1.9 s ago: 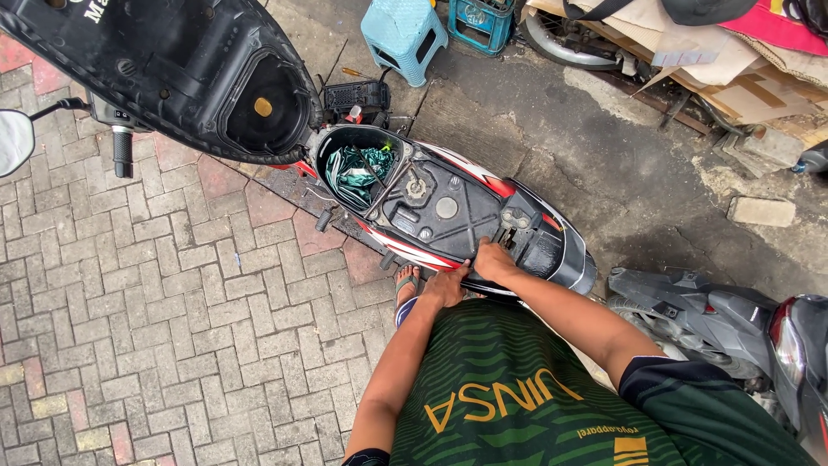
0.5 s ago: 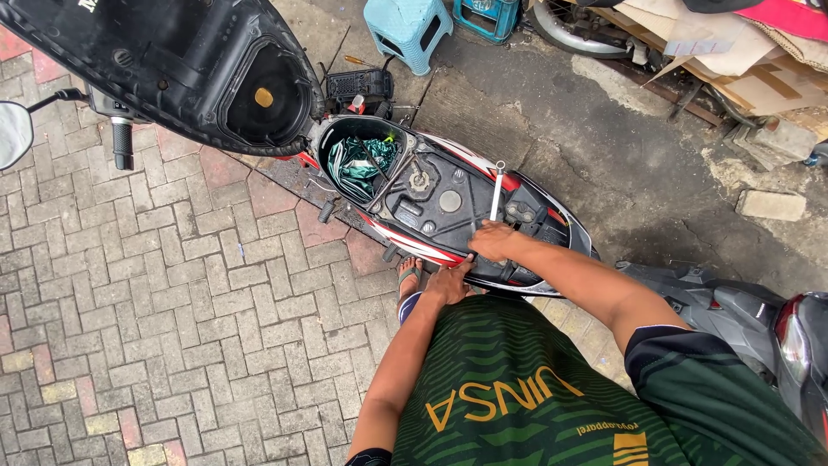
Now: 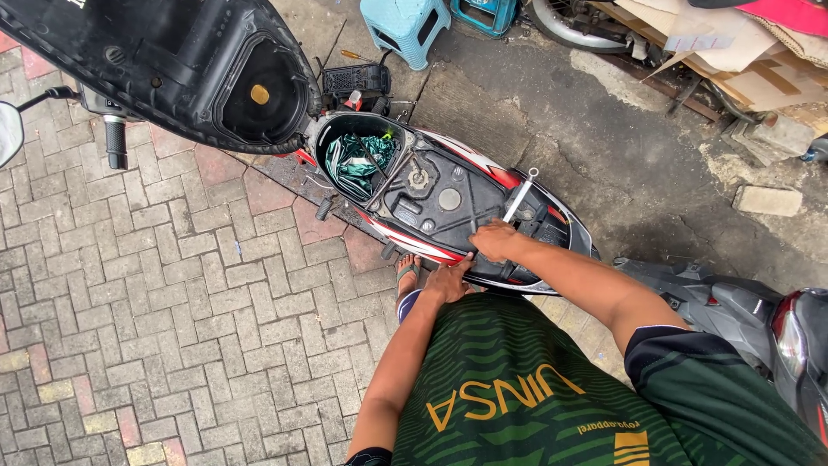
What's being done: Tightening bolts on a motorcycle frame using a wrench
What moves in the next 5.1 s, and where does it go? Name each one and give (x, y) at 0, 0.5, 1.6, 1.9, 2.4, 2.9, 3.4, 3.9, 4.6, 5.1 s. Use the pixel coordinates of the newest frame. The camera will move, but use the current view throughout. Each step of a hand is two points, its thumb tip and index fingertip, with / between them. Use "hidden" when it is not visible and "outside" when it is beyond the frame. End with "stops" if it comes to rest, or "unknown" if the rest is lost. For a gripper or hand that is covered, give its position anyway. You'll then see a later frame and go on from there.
silver L-shaped socket wrench: (516, 203) (539, 231) (544, 245) (543, 246) (544, 244) (544, 245) (545, 238) (541, 226) (510, 188) (496, 198)

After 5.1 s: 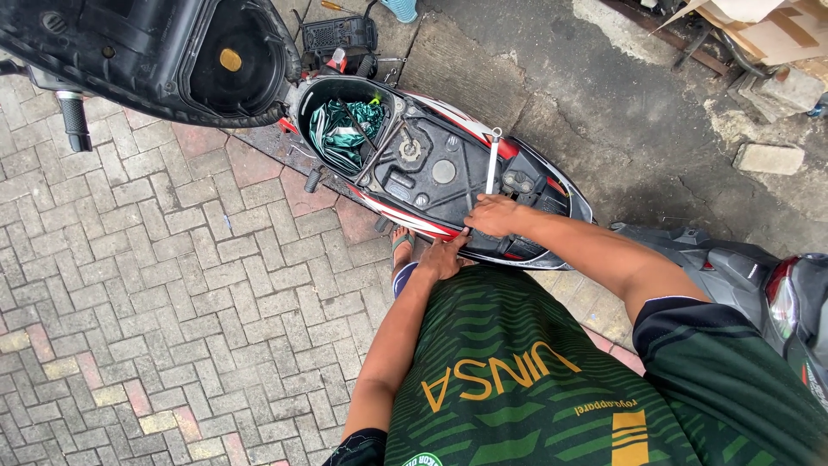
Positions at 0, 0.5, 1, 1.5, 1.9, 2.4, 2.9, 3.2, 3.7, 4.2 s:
silver L-shaped socket wrench: (492, 168) (517, 174) (537, 199) (541, 217) (542, 217) (541, 216) (542, 216) (545, 212) (545, 195) (535, 182)

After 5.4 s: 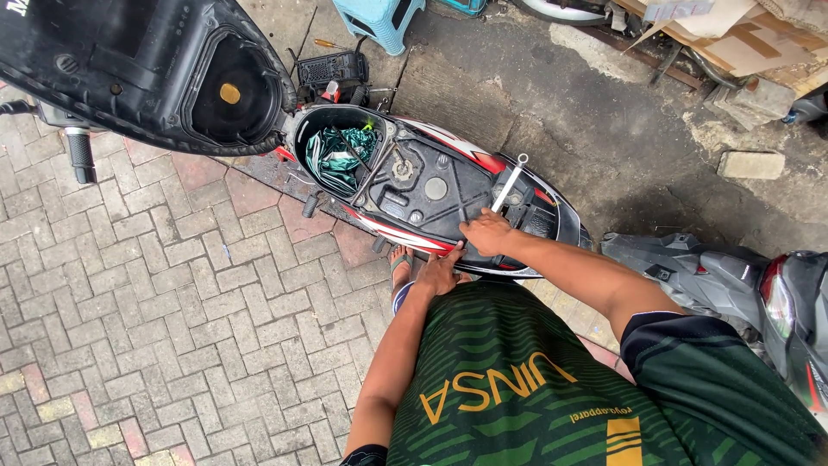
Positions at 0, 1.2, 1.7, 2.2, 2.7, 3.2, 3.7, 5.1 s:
silver L-shaped socket wrench: (506, 189) (527, 206) (515, 184) (504, 183) (472, 185) (492, 185) (513, 195) (485, 182)
right hand: (480, 245)/(464, 225) (477, 245)/(471, 229) (478, 235)/(463, 220) (482, 238)/(464, 228) (477, 244)/(466, 240) (477, 242)/(465, 237) (475, 243)/(463, 232) (478, 242)/(468, 241)

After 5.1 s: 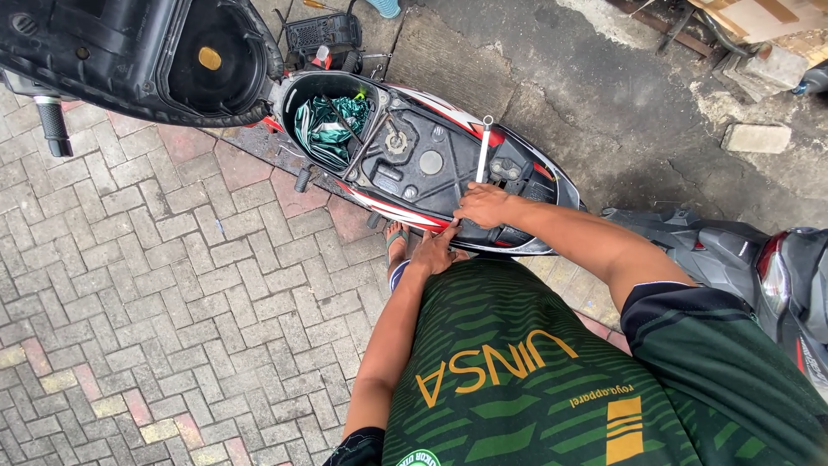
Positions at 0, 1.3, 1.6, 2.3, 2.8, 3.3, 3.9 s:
silver L-shaped socket wrench: (483, 157) (500, 160) (497, 153) (611, 171) stops
left hand: (456, 254)/(461, 228) (457, 256)/(462, 229) (455, 257)/(462, 231) (494, 251)/(486, 242) (521, 259)/(519, 246) stops
right hand: (474, 218)/(464, 217) (477, 216)/(462, 203) (477, 213)/(465, 207) (542, 183)/(548, 188) (544, 187)/(549, 195) (545, 189)/(546, 193) (541, 190)/(542, 195)

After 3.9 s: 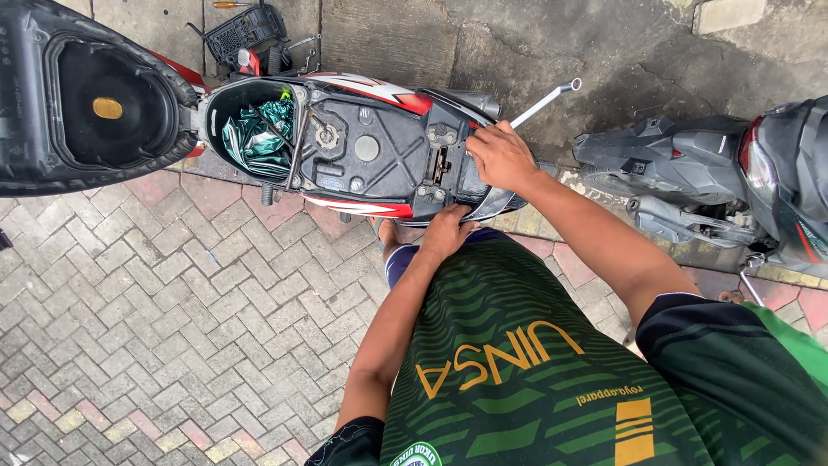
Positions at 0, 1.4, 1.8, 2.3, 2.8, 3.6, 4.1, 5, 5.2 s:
silver L-shaped socket wrench: (536, 107) (535, 110) (536, 112) (536, 111) (537, 110) (534, 110) (532, 116) (484, 96) (482, 91)
left hand: (478, 223)/(472, 208) (412, 192)/(411, 187) (423, 193)/(420, 192) (422, 195)/(421, 193) (418, 195)/(412, 191) (409, 177)/(388, 157) (375, 167)/(354, 146) (364, 147)/(363, 146) (361, 145)/(363, 144)
right hand: (469, 147)/(472, 152) (470, 144)/(476, 149) (470, 144)/(475, 148) (470, 144)/(476, 149) (469, 143)/(475, 149) (464, 141)/(472, 146) (461, 142)/(471, 147) (435, 144)/(425, 135) (434, 143)/(424, 136)

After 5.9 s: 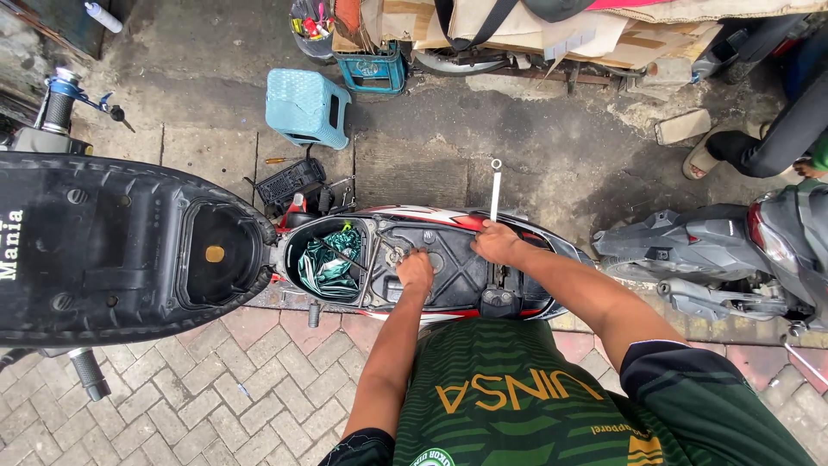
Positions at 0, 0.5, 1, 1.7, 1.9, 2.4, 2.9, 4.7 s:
silver L-shaped socket wrench: (494, 198) (537, 223) (537, 218) (536, 209) (531, 205) (503, 194) (503, 191) (472, 194)
right hand: (476, 246)/(479, 249) (483, 245)/(477, 236) (485, 247)/(488, 235) (491, 240)/(479, 231) (487, 240)/(476, 236) (480, 243)/(474, 245) (482, 242)/(475, 244) (470, 222)/(479, 230)

